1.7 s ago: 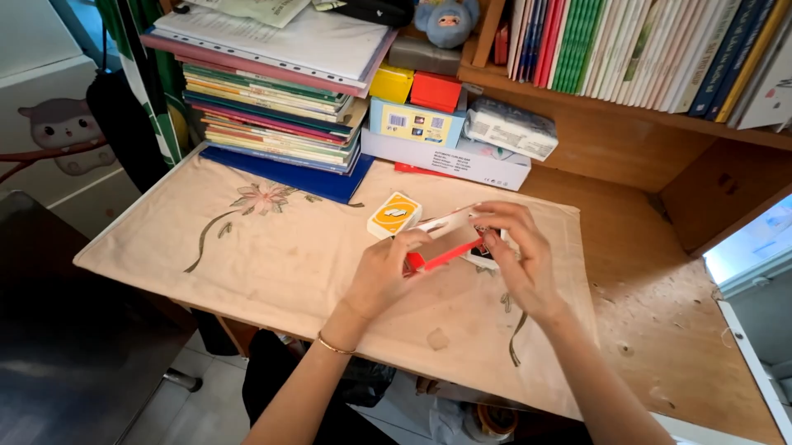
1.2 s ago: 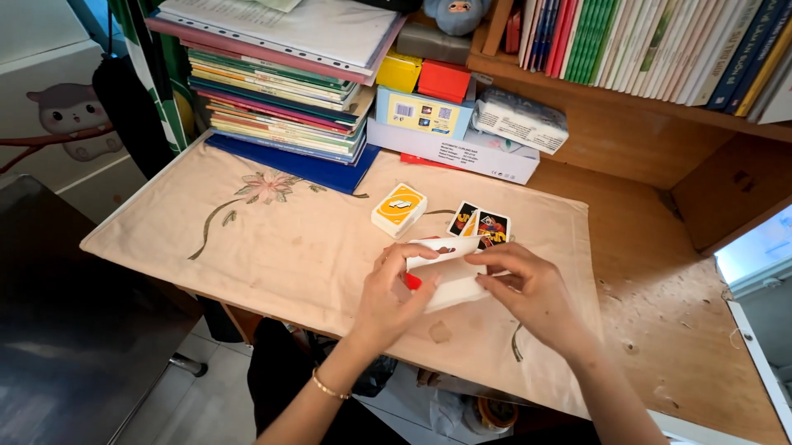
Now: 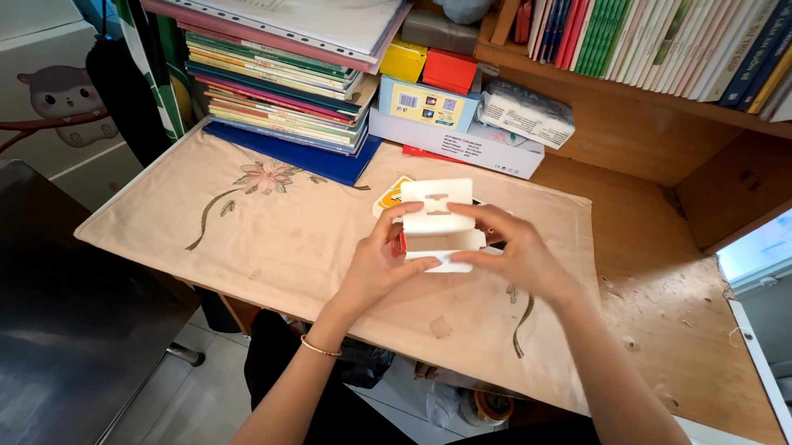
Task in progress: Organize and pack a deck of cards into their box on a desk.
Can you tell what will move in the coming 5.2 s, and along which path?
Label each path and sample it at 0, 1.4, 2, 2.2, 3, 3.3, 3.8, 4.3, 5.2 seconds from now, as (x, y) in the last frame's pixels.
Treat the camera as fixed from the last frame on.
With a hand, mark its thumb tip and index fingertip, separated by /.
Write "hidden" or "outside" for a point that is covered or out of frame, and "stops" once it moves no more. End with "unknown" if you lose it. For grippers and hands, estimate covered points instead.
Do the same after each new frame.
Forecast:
red BỐC! card box: (438, 232) (452, 223) (463, 239) (469, 249) (462, 255) (472, 270) (460, 260) (449, 229) (448, 219)
stack of black-backed cards: hidden (586, 234) (606, 268) (606, 268) (606, 268) (606, 268) (600, 267) (598, 267) (491, 279)
blue 1 card: hidden (532, 244) (549, 246) (565, 193) (584, 238) (571, 246) (551, 233) (599, 258) hidden
left hand: (435, 266)/(421, 207) (447, 255)/(421, 195) (456, 277)/(434, 211) (458, 285)/(439, 217) (444, 263)/(432, 216) (439, 296)/(437, 259) (445, 284)/(425, 243) (431, 253)/(408, 204) (482, 238)/(501, 250)
right hand: (459, 260)/(455, 209) (591, 228)/(590, 229) (550, 246)/(531, 231) (582, 210)/(584, 202) (609, 231)/(601, 239) (615, 246)/(615, 231) (584, 247)/(585, 227) (594, 263)/(607, 251) (511, 288)/(502, 265)

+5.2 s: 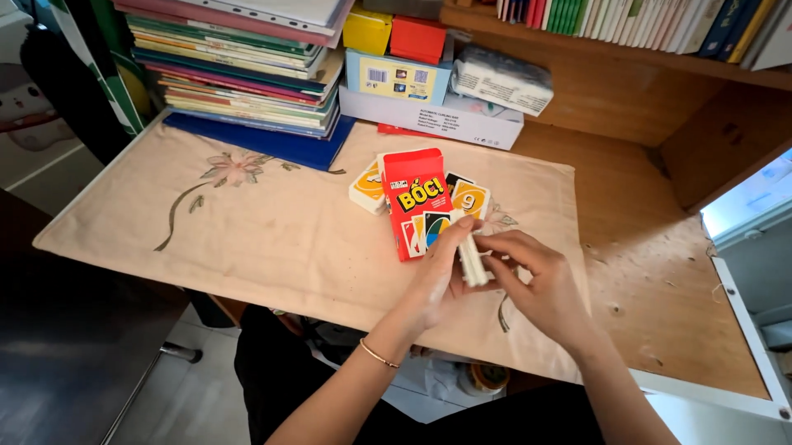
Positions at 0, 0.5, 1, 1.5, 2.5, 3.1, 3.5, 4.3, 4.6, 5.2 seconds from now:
stack of black-backed cards: (471, 256) (462, 262) (478, 281) (472, 232) (443, 232) (449, 243) (434, 253) (443, 263) (451, 269) (465, 270)
blue 1 card: hidden hidden (471, 279) (469, 237) (443, 234) (447, 245) (433, 255) (444, 264) (446, 261) (457, 266)
card stack topped by a yellow 9: (469, 201) (469, 201) (469, 201) (469, 201) (469, 201) (469, 201) (469, 201) (507, 200) (473, 258) (479, 263)
left hand: (459, 215)/(481, 225) (474, 227)/(487, 250) (492, 322)/(478, 251) (466, 266)/(442, 190) (444, 226)/(441, 212) (453, 228)/(461, 222) (440, 235)/(448, 232) (436, 239)/(456, 226) (473, 263)/(479, 242) (469, 287)/(478, 250)
right hand: (492, 264)/(482, 241) (484, 280)/(485, 282) (622, 192)/(610, 209) (472, 274)/(475, 265) (475, 290)/(483, 281) (569, 253)/(562, 249) (537, 236)/(545, 239) (502, 235)/(521, 168) (481, 296)/(473, 237) (499, 237)/(503, 231)

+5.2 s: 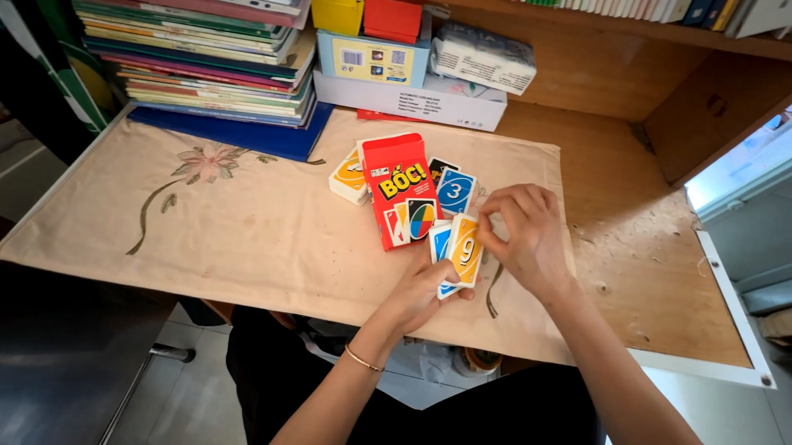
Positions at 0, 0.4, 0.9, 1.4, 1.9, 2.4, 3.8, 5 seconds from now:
stack of black-backed cards: (450, 257) (460, 260) (475, 276) (451, 254) (440, 252) (449, 253) (434, 242) (450, 261)
blue 1 card: (443, 253) (450, 256) (463, 271) (437, 253) (428, 264) hidden hidden hidden
card stack topped by a yellow 9: (465, 250) (474, 254) (493, 273) (462, 246) (444, 245) (460, 248) (506, 230) hidden
blue 3 card: (454, 192) (454, 192) (454, 192) (454, 192) (455, 187) (471, 192) stops
left hand: (455, 275)/(464, 236) (459, 278)/(477, 241) (467, 295)/(497, 278) (460, 256)/(472, 234) (417, 220)/(457, 224) (446, 238)/(453, 217) (441, 236)/(452, 214) (458, 266)/(470, 237)
right hand: (483, 223)/(487, 216) (500, 203)/(505, 199) (534, 177)/(540, 173) (539, 226)/(540, 222) (452, 215)/(453, 159) (460, 291)/(457, 196) (496, 264)/(513, 192) (450, 309)/(455, 212)

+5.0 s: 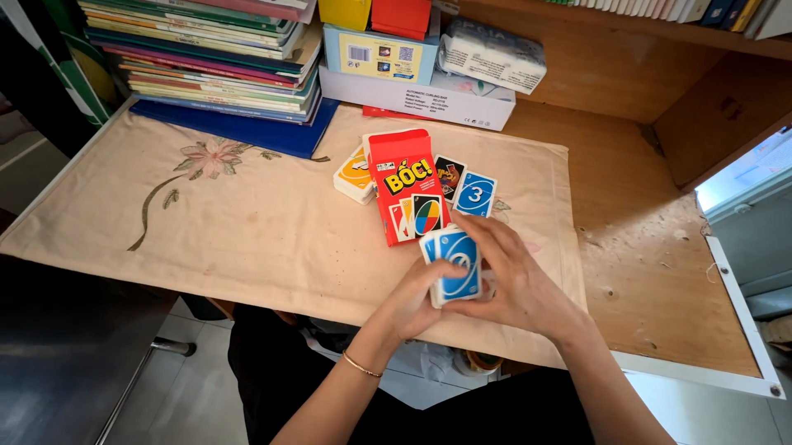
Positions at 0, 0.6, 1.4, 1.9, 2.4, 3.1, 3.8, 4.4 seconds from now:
red BỐC! card box: (407, 184) (407, 184) (407, 184) (407, 184) (407, 184) (407, 184) (407, 184) (419, 208)
stack of black-backed cards: (452, 265) (450, 262) (471, 249) (508, 243) (493, 254) (483, 252) (473, 256) (500, 241)
left hand: (459, 270)/(472, 240) (431, 235)/(457, 217) (502, 280)/(473, 208) (508, 273)/(493, 213) (484, 271)/(477, 230) (476, 264)/(461, 237) (436, 220)/(427, 186) (390, 164)/(385, 138)
right hand: (451, 314)/(458, 215) (467, 272)/(469, 230) (542, 228)/(551, 201) (503, 269)/(522, 212) (514, 273)/(520, 218) (510, 269)/(552, 213) (491, 268)/(488, 243) (521, 250)/(519, 229)

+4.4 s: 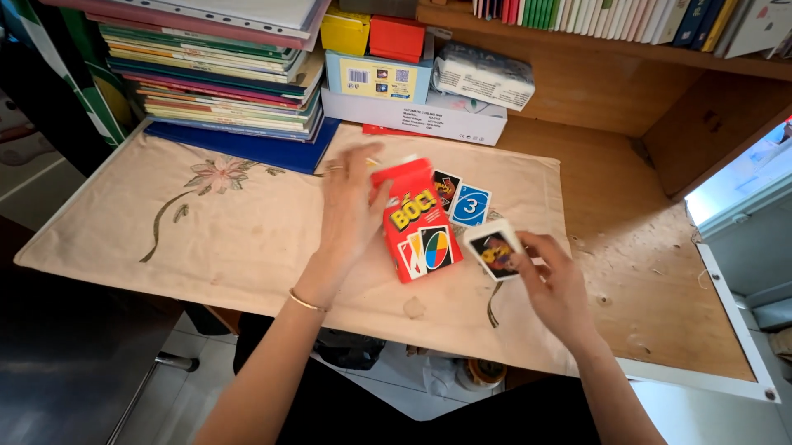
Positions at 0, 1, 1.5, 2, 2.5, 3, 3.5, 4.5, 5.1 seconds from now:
stack of black-backed cards: (496, 251) (566, 208) (550, 206) (537, 207) (556, 211) (555, 211) (545, 215) (513, 237) (513, 246)
blue 3 card: (469, 206) (519, 187) (522, 193) hidden hidden hidden hidden hidden hidden
red reverse card with black back: (444, 190) (444, 190) (444, 190) (444, 190) (444, 190) (467, 167) (536, 210) (512, 246) (511, 258)
left hand: (387, 178)/(383, 154) (509, 200)/(521, 189) (525, 206)/(530, 196) (542, 223)/(525, 206) (518, 190)/(502, 174) (459, 167)/(460, 162) (520, 200)/(517, 200) (525, 248)/(490, 212) (536, 254)/(512, 202)
right hand: (516, 260)/(515, 239) (581, 218)/(573, 212) (566, 219)/(559, 209) (551, 222)/(538, 211) (562, 226)/(556, 216) (566, 224)/(561, 218) (558, 225)/(549, 215) (524, 262)/(531, 228) (519, 272)/(527, 244)

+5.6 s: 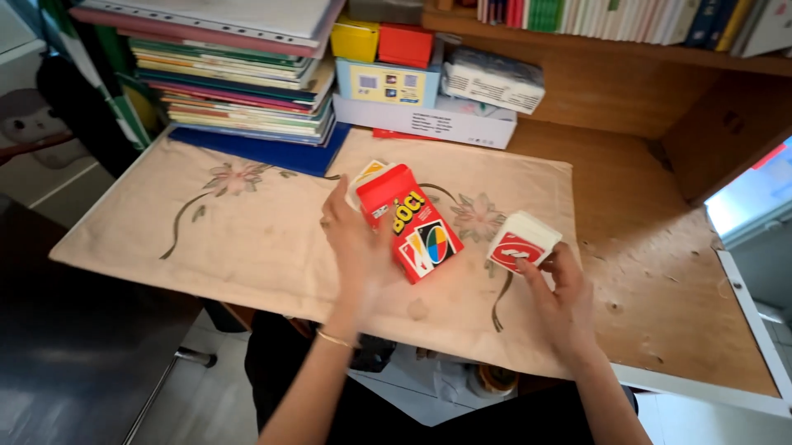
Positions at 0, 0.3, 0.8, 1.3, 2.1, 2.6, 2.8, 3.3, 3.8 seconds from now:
red BỐC! card box: (408, 222) (440, 243) (459, 291) (454, 280) (452, 292) (445, 284) (456, 268) (482, 296) (479, 277)
stack of black-backed cards: (523, 245) (554, 221) (478, 236) (467, 252) (468, 266) (473, 264) (456, 262) (464, 288) hidden
red reverse card with black back: (516, 253) (547, 229) (477, 249) (461, 267) (458, 280) (458, 276) hidden hidden hidden
left hand: (392, 206)/(342, 177) (413, 228)/(408, 214) (428, 295)/(447, 278) (426, 302)/(449, 287) (426, 290)/(425, 257) (429, 291)/(424, 246) (427, 291)/(435, 248) (427, 316)/(450, 297) (434, 310)/(445, 274)
right hand: (521, 263)/(528, 244) (547, 243)/(557, 217) (492, 261)/(482, 224) (486, 275)/(495, 234) (489, 290)/(501, 257) (480, 287)/(478, 248) (489, 284)/(488, 274) (503, 331)/(494, 294) (484, 346)/(476, 285)

